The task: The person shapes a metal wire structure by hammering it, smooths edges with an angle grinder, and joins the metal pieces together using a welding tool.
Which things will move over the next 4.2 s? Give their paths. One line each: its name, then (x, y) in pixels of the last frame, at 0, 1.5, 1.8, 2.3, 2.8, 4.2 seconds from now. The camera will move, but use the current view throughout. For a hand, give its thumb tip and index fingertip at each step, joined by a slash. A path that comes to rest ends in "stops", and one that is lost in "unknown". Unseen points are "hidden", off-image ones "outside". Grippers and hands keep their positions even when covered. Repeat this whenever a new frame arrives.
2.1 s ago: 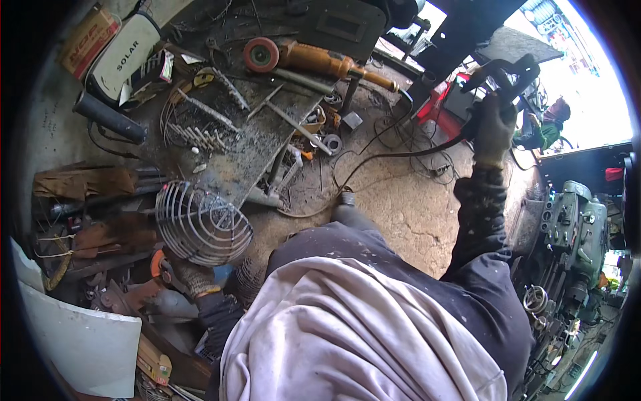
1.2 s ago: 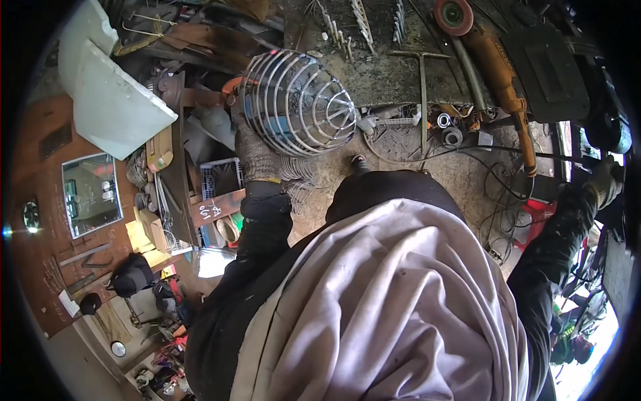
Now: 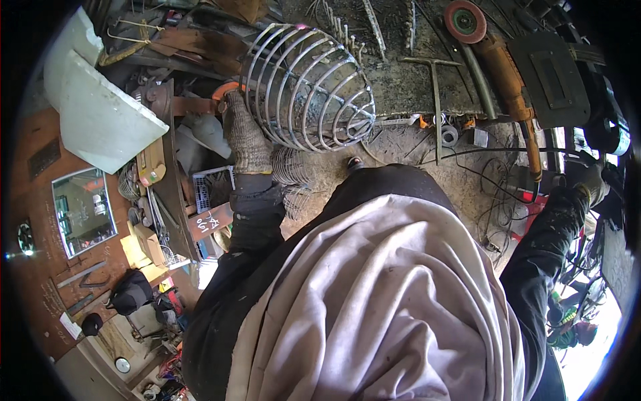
dome-shaped metal wire cage: (309, 88) (352, 128) (346, 128) stops
T-shaped metal chipping hammer: (436, 98) (398, 121) (385, 116) (373, 118) (361, 117) (354, 109)
left hand: (228, 96)/(241, 86) (311, 135)/(303, 120) (310, 131)/(310, 125) (310, 128)/(309, 130) (312, 128)/(308, 126) (307, 126)/(307, 130)
right hand: (599, 154)/(603, 176) (404, 152)/(407, 145) (399, 144)/(401, 142) (392, 146)/(396, 136) (384, 144)/(384, 136) (380, 136)/(375, 134)

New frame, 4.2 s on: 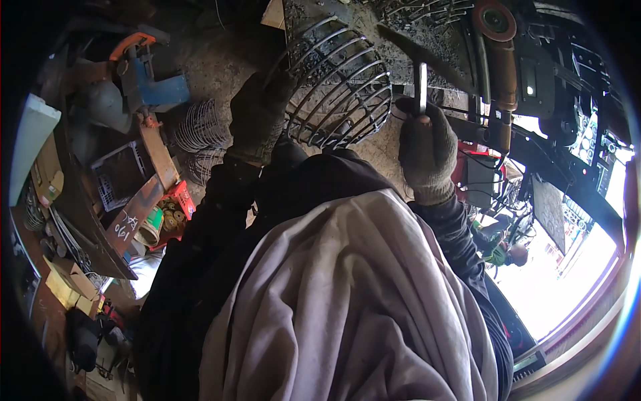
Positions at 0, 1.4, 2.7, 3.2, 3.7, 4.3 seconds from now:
dome-shaped metal wire cage: (335, 84) (335, 85) (339, 102) (339, 93) (273, 74) (364, 13)
T-shaped metal chipping hammer: (422, 85) (414, 66) (381, 37) (443, 103) (473, 81) (486, 78)
left hand: (287, 79)/(279, 84) (287, 82)/(283, 90) (312, 72)/(315, 64) (318, 74)/(300, 78) (190, 86)/(183, 76) outside
right hand: (419, 114)/(401, 106) (412, 99)/(393, 98) (404, 77)/(389, 59) (468, 67)/(467, 54) (463, 103)/(466, 89) (505, 98)/(520, 92)

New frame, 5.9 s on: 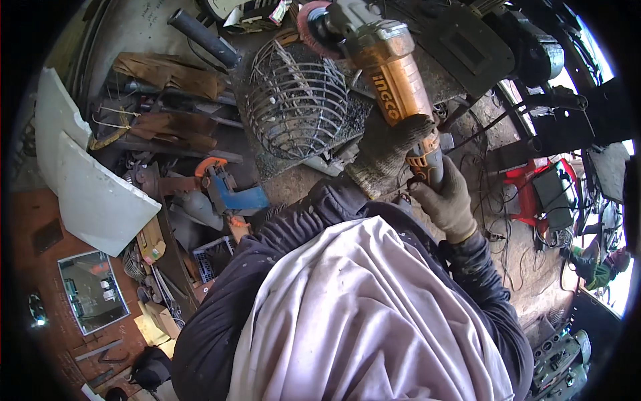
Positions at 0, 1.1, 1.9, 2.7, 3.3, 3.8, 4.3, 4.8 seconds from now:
dome-shaped metal wire cage: (297, 102) (297, 102) (297, 102) (297, 102) (297, 102) (297, 102) (314, 104) (286, 109)
orange angle grinder: (396, 85) (416, 109) (421, 104) (409, 97) (413, 105) (441, 110) (465, 151) (426, 173)
left hand: (428, 124)/(424, 110) (443, 159)/(431, 121) (442, 158)/(428, 123) (437, 150)/(424, 115) (440, 158)/(418, 107) (453, 178)/(448, 131) (325, 63)/(315, 50) (275, 87)/(266, 81)
right hand: (414, 188)/(423, 157) (414, 198)/(418, 175) (407, 193)/(414, 166) (413, 193)/(418, 157) (401, 186)/(413, 162) (425, 141)/(440, 107) (449, 167)/(466, 141) (400, 200)/(426, 170)

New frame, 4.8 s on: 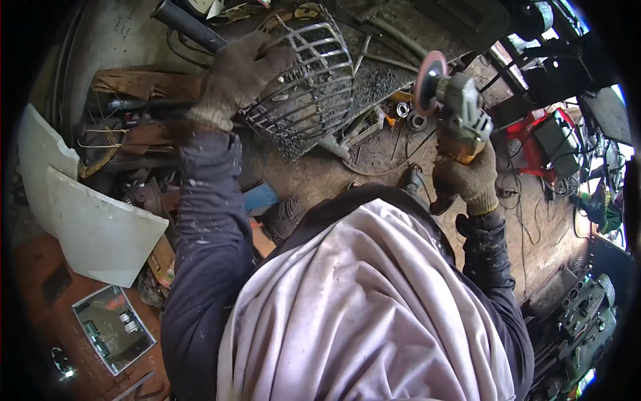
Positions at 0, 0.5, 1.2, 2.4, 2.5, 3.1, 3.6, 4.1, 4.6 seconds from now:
dome-shaped metal wire cage: (301, 82) (275, 95) (270, 100) (286, 109) (285, 109) (288, 111) (306, 118) (327, 122) (333, 118)
orange angle grinder: (461, 125) (382, 122) (380, 108) (391, 98) (386, 88) (395, 91) (433, 98) (443, 105) (447, 105)
left hand: (292, 55)/(276, 54) (236, 70)/(227, 80) (236, 76)/(227, 88) (266, 83)/(249, 86) (261, 83)/(246, 86) (261, 87)/(248, 91) (282, 99)/(268, 95) (315, 110)/(300, 102) (325, 103)/(307, 94)
right hand: (440, 157)/(457, 124) (382, 163)/(392, 116) (393, 151)/(397, 103) (407, 142)/(411, 88) (405, 137)/(409, 83) (411, 140)/(412, 81) (447, 149)/(442, 98) (460, 154)/(455, 101) (465, 153)/(462, 100)

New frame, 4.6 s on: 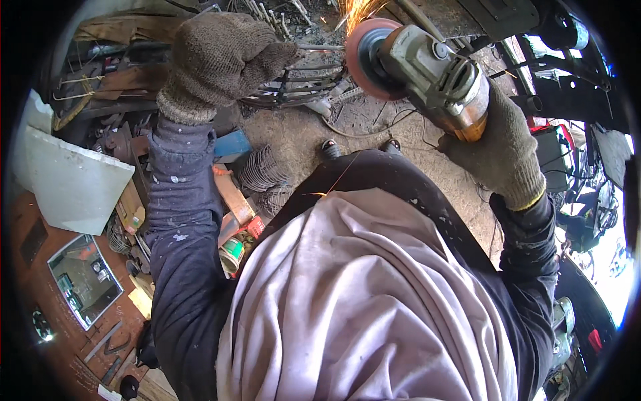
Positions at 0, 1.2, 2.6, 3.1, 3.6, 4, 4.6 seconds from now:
dome-shaped metal wire cage: (301, 72) (272, 63) (281, 13) (281, 13) (281, 13) (281, 13) (288, 10)
orange angle grinder: (439, 80) (427, 75) (514, 99) (490, 48) (504, 40) (478, 9) (454, 7)
left hand: (286, 54)/(267, 44) (247, 39)/(235, 33) (308, 84)/(296, 84) (458, 126)/(446, 94) (475, 126)/(473, 112) (496, 102)/(469, 83) outside
right hand: (447, 140)/(458, 79) (426, 133)/(439, 86) (475, 113)/(483, 86) (483, 20)/(468, 9) (493, 7)/outside (437, 2)/(447, 3) (434, 16)/(431, 8)

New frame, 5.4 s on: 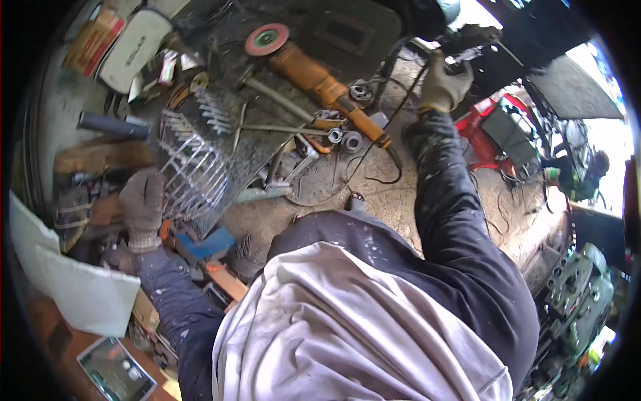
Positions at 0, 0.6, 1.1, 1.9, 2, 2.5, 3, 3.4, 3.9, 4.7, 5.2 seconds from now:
dome-shaped metal wire cage: (190, 178) (198, 182) (202, 189) (212, 191) (213, 191) (209, 192) (206, 192) (206, 193) (204, 190) (192, 192) hidden
welding electrode holder with cable: (465, 44) (473, 47) (538, 162) (337, 228) (322, 235) (275, 205) (256, 206) (257, 207) (259, 204) (264, 210) hidden
left hand: (156, 174)/(155, 177) (172, 193)/(161, 196) (174, 198)/(161, 201) (187, 205)/(171, 204) (191, 205)/(175, 202) (184, 200)/(169, 197) (182, 200)/(167, 196) (183, 200)/(167, 197) (184, 199)/(167, 195) (181, 191)/(166, 185) (177, 189)/(166, 185)
right hand: (436, 50)/(462, 63) (474, 35)/(483, 46) (529, 147)/(534, 146) (342, 233)/(352, 206) (328, 235)/(337, 205) (292, 226)/(300, 199) (277, 226)/(282, 196) (279, 227)/(283, 197) (284, 225)/(286, 196) (293, 207)/(286, 188) (288, 206)/(285, 191)

